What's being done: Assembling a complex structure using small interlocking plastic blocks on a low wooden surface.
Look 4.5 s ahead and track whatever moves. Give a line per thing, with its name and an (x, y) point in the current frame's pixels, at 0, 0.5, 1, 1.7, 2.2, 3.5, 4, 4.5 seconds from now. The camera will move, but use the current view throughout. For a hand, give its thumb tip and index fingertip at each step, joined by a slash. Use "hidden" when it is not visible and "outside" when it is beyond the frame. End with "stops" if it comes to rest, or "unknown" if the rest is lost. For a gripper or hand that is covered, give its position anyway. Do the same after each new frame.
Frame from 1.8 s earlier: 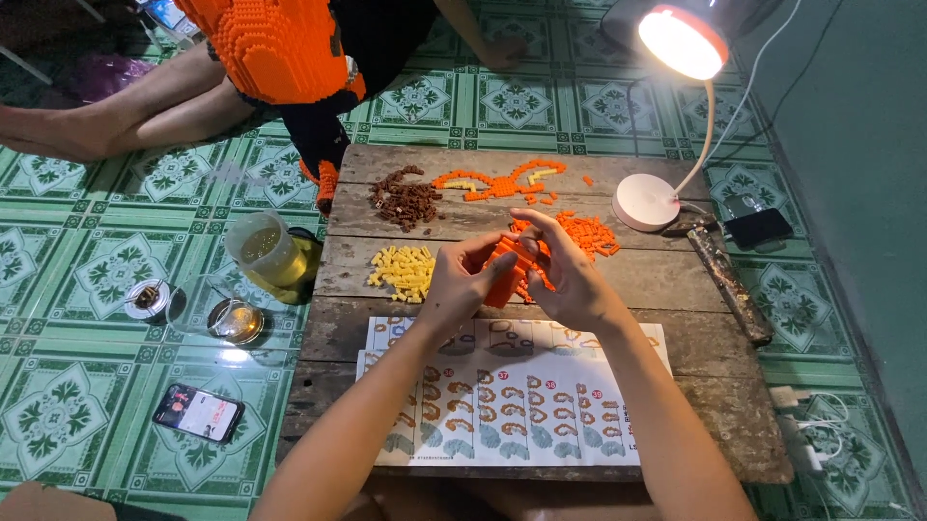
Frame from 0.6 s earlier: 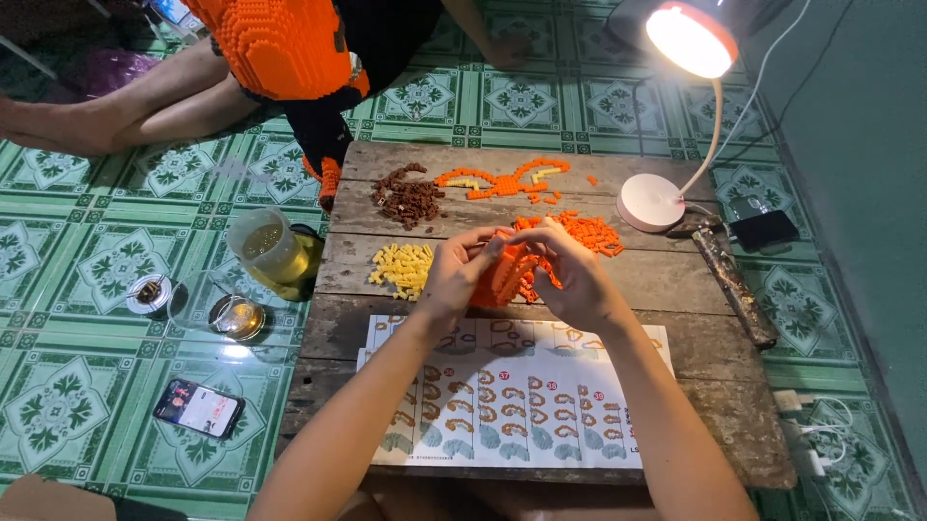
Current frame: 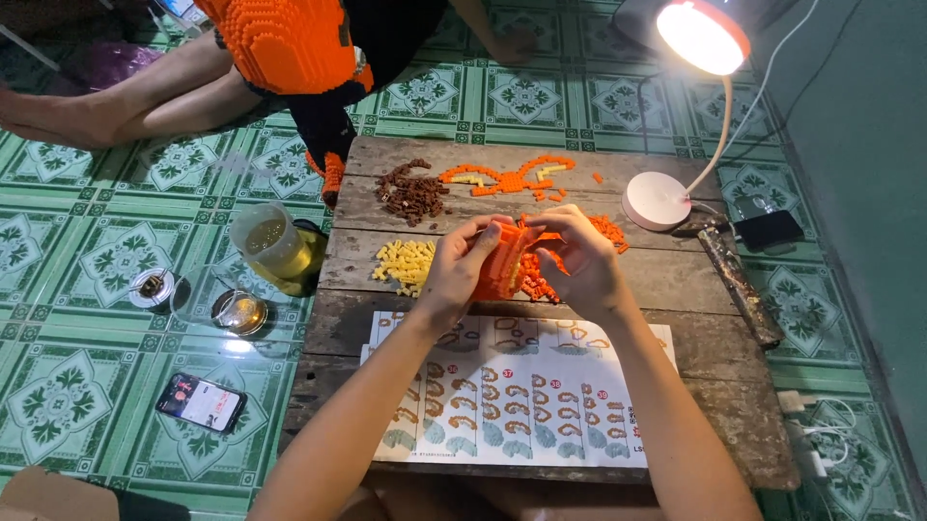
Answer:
large orange and yellow block assembly: (501, 260) (504, 256) (493, 252) (479, 251) (484, 297) (456, 266) (464, 263) (479, 267)
left hand: (504, 223)/(518, 220) (510, 229)/(509, 221) (489, 214)/(498, 212) (465, 206)/(480, 208) (512, 243)/(517, 244) (462, 202)/(466, 229) (456, 197)/(471, 229) (470, 203)/(480, 234)
right hand: (537, 248)/(524, 218) (525, 267)/(518, 222) (528, 249)/(524, 224) (521, 258)/(524, 233) (527, 248)/(529, 245) (479, 287)/(478, 270) (486, 288)/(489, 265) (496, 298)/(498, 247)

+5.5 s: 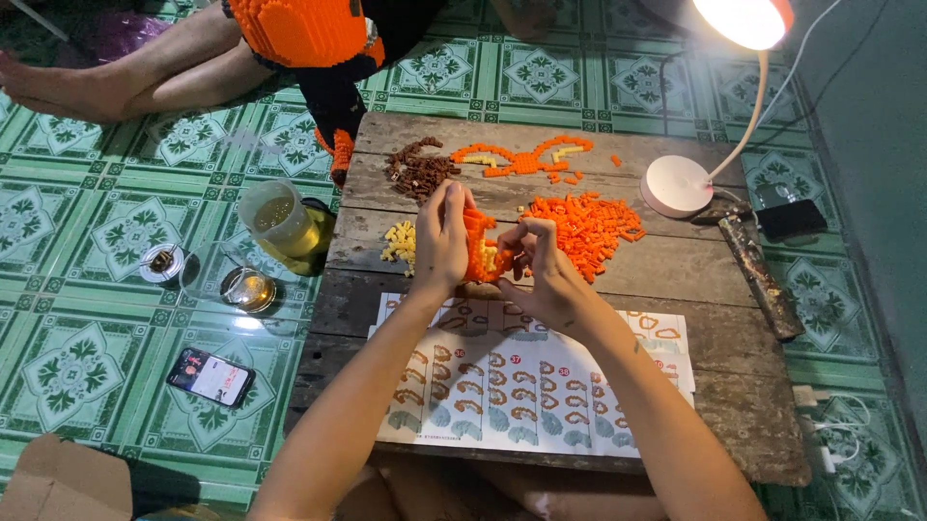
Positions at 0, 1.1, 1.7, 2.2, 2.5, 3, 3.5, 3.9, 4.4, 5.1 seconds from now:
large orange and yellow block assembly: (481, 247) (522, 327) stops
small curved orange block section: hidden (538, 214) (529, 217) (524, 225) (528, 218) (525, 223) (516, 222) (519, 226) (520, 224) (503, 232)
left hand: (451, 181)/(473, 215) (538, 245)/(534, 218) (524, 230)/(522, 215) (517, 236)/(522, 219) (525, 233)/(523, 220) (511, 230)/(523, 211) (521, 222)/(520, 217) (523, 234)/(524, 225) (527, 234)/(527, 230) (495, 246)/(484, 246)
right hand: (503, 281)/(516, 238) (557, 206)/(550, 205) (536, 223)/(539, 210) (528, 233)/(532, 204) (539, 223)/(544, 207) (536, 227)/(533, 214) (536, 226)/(540, 208) (537, 230)/(539, 213) (540, 225)/(540, 209) (521, 238)/(518, 219)

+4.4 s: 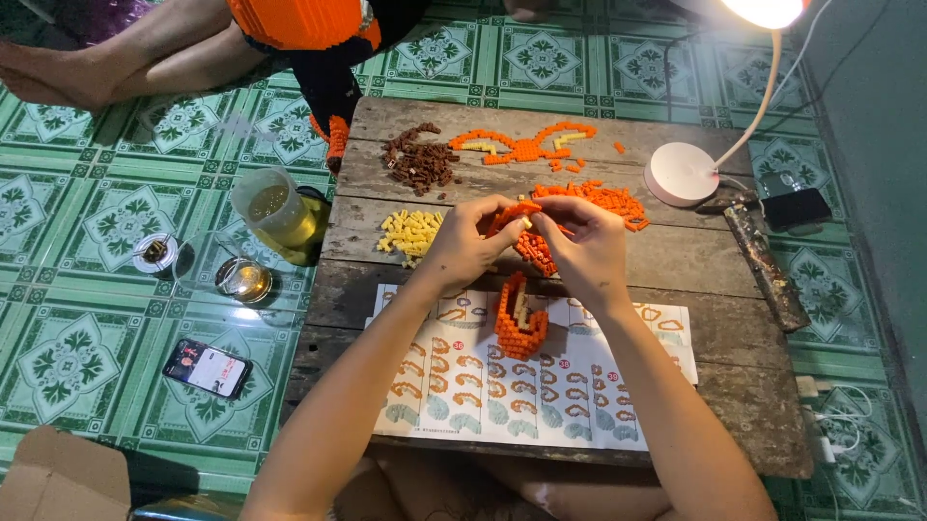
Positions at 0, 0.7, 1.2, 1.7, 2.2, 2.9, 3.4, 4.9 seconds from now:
small curved orange block section: (517, 214) (500, 223) (542, 194) (540, 218) (546, 225) (567, 218) (572, 219) (614, 188)
left hand: (524, 224)/(524, 220) (492, 237)/(481, 236) (507, 219)/(506, 203) (511, 217)/(518, 205) (503, 232)/(518, 224) (482, 217)/(489, 196) (493, 266)/(496, 246) (518, 193)/(507, 198)
right hand: (538, 215)/(538, 198) (518, 228)/(515, 209) (559, 206)/(563, 173) (522, 222)/(525, 194) (530, 223)/(527, 214) (545, 209)/(544, 202) (549, 207)/(547, 200) (604, 186)/(599, 167)

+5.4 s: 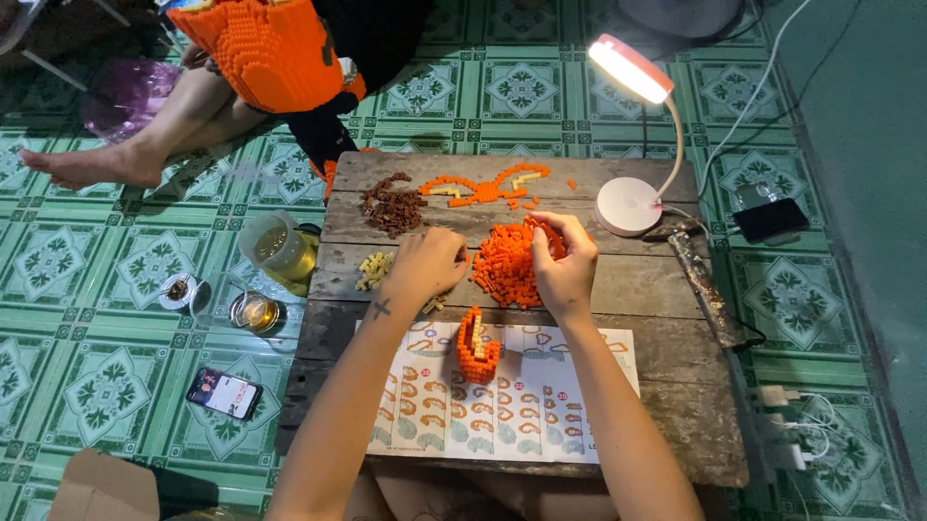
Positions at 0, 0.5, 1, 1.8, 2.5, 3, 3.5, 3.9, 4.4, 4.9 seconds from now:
small curved orange block section: (546, 236) (528, 231) (481, 223) (478, 218) (469, 214) (478, 221) (484, 220) (484, 216) (487, 220) (490, 222)
left hand: (461, 263)/(453, 265) (503, 224)/(508, 217) (488, 235)/(488, 226) (489, 229)/(487, 216) (489, 230)/(481, 226) (489, 233)/(490, 216) stops
right hand: (538, 231)/(530, 215) (536, 227)/(539, 217) (518, 230)/(514, 227) (510, 235)/(506, 229) (523, 230)/(521, 229) (507, 232)/(501, 225) (523, 232)/(523, 229) (509, 236)/(506, 228) (518, 236)/(514, 231) (504, 238)/(505, 230)

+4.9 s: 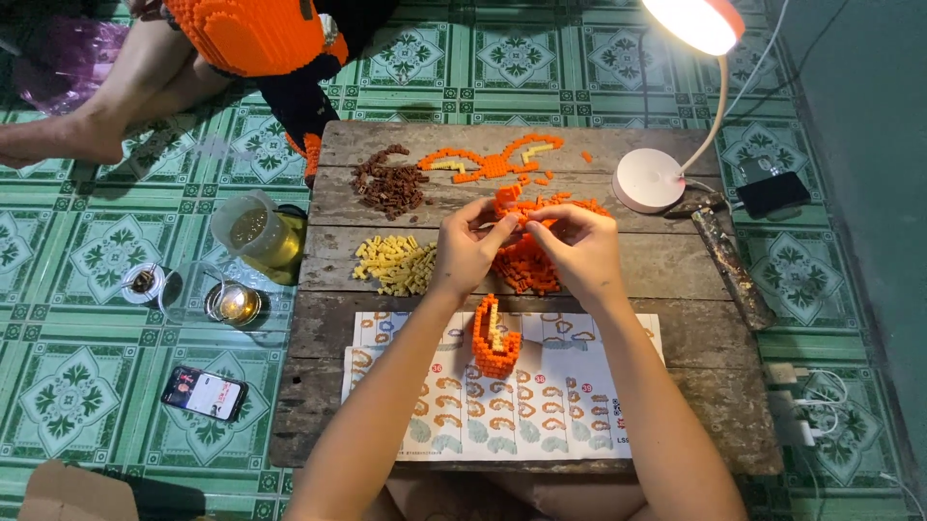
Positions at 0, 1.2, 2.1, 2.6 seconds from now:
small curved orange block section: (513, 205) (528, 229) (524, 229) (566, 236)
left hand: (519, 216)/(517, 204) (509, 224)/(517, 215) (505, 222)/(508, 214) (473, 202)/(483, 186)
right hand: (529, 224)/(530, 215) (534, 233)/(527, 218) (537, 231)/(532, 221) (558, 225)/(550, 218)

